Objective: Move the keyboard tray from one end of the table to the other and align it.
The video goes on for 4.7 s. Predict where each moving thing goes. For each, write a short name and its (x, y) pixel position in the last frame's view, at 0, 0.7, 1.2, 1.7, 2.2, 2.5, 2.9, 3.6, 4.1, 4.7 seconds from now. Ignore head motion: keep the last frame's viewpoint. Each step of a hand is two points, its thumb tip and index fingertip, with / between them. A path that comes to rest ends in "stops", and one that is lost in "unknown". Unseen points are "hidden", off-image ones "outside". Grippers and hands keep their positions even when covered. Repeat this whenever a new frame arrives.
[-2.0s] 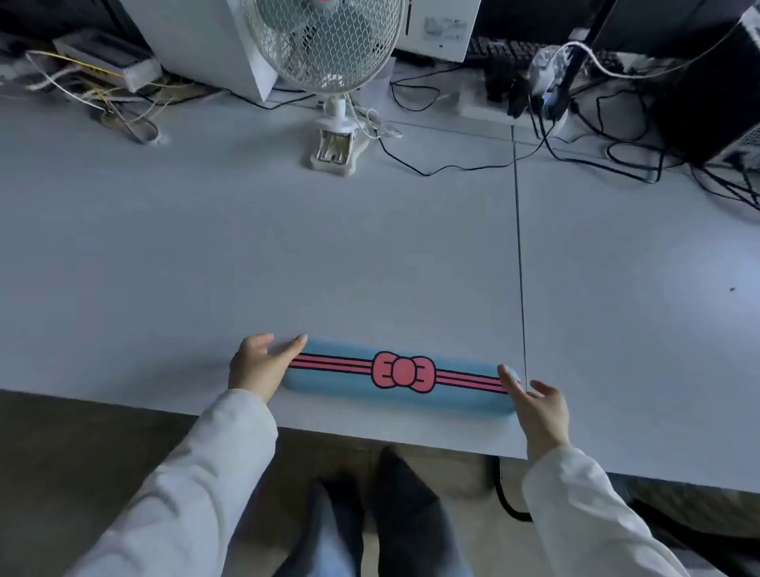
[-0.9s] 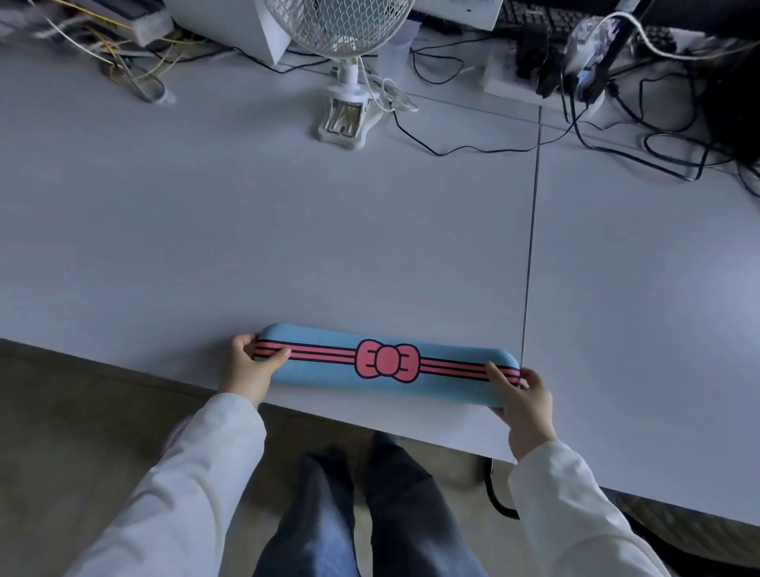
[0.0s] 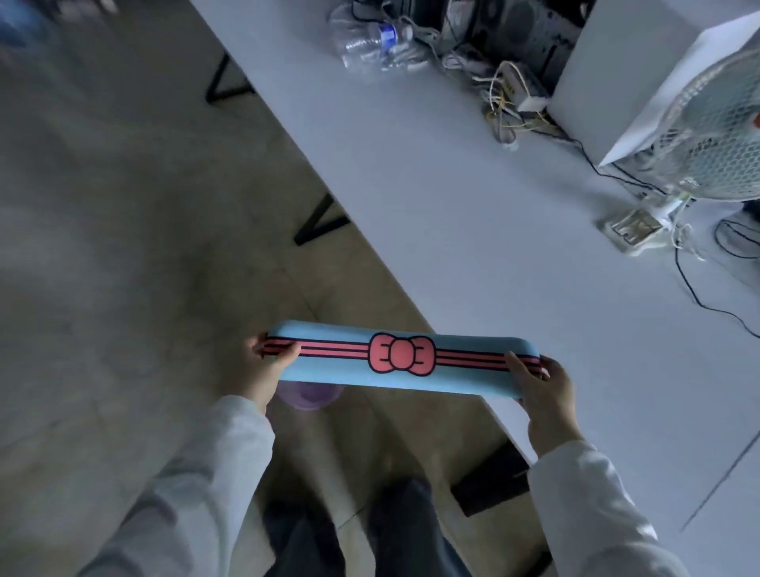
blue keyboard wrist rest with pink bow: (403, 357) (77, 363) outside outside outside outside outside outside outside outside
left hand: (303, 342)/(284, 337) outside outside outside outside outside outside outside outside outside
right hand: (504, 352)/(518, 353) (176, 300)/(208, 292) (90, 208)/(117, 207) (30, 117)/(64, 122) outside outside/(14, 37) outside outside outside outside

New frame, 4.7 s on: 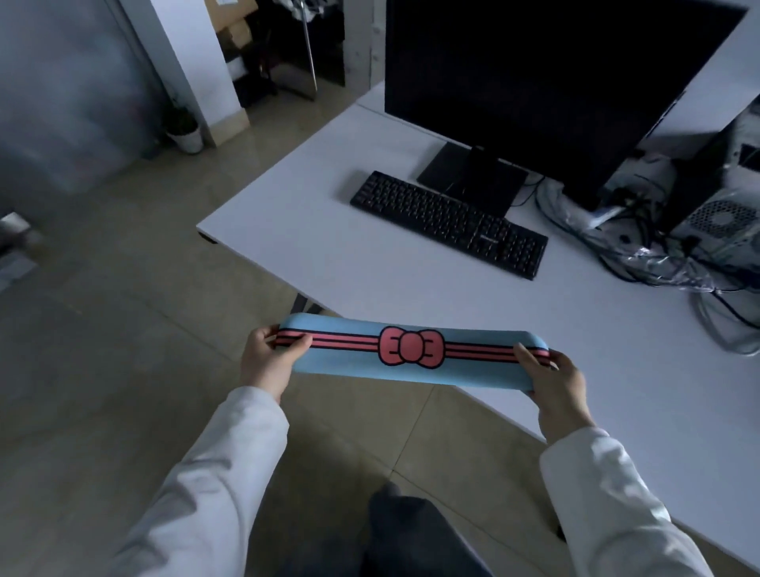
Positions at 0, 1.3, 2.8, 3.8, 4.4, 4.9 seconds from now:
blue keyboard wrist rest with pink bow: (411, 351) (417, 299) (417, 306) (421, 278) stops
left hand: (310, 333)/(287, 325) (379, 240)/(371, 230) (383, 240)/(368, 235) (364, 232)/(351, 232) (362, 233)/(348, 234) (365, 223)/(356, 223)
right hand: (514, 343)/(526, 344) (477, 344)/(478, 352) (475, 344)/(486, 380) (491, 294)/(503, 299) (490, 297)/(499, 305) (505, 286)/(508, 296)

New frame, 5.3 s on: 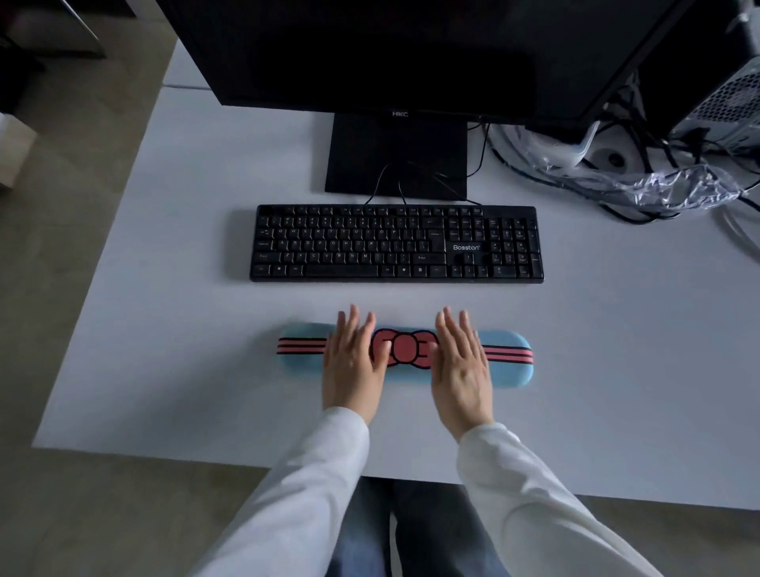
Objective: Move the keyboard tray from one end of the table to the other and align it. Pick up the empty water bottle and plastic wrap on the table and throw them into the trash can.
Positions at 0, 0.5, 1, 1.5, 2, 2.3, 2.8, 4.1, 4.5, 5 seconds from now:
left hand: (384, 333)/(371, 317) (388, 339)/(385, 313) (343, 337)/(345, 312) (308, 346)/(293, 313) (318, 368)/(314, 348) (436, 410)/(431, 390) outside outside outside outside
right hand: (434, 338)/(439, 315) (428, 339)/(431, 311) (465, 338)/(472, 311) (509, 348)/(537, 322) (571, 412)/(592, 390) (687, 514)/(680, 486) outside outside outside outside

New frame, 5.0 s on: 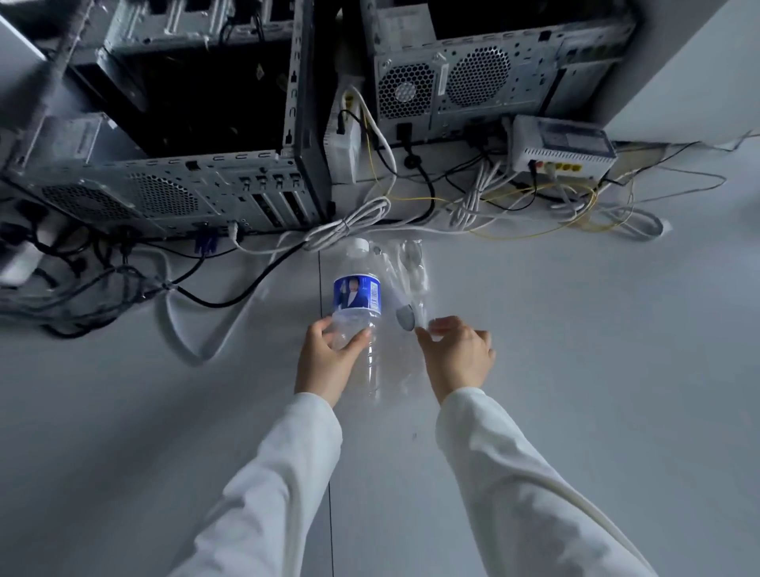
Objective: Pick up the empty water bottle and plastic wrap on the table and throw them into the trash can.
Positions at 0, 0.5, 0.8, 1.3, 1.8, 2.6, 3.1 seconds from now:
clear water bottle with blue label: (357, 321) (375, 359) (408, 437) outside outside outside outside
clear plastic wrap: (413, 314) (463, 361) (519, 470) outside outside outside outside
left hand: (369, 328)/(337, 315) (391, 368)/(374, 350) (409, 454)/(398, 422) outside outside outside outside
right hand: (424, 323)/(431, 321) (466, 381)/(467, 380) (513, 501)/(516, 498) outside outside outside outside

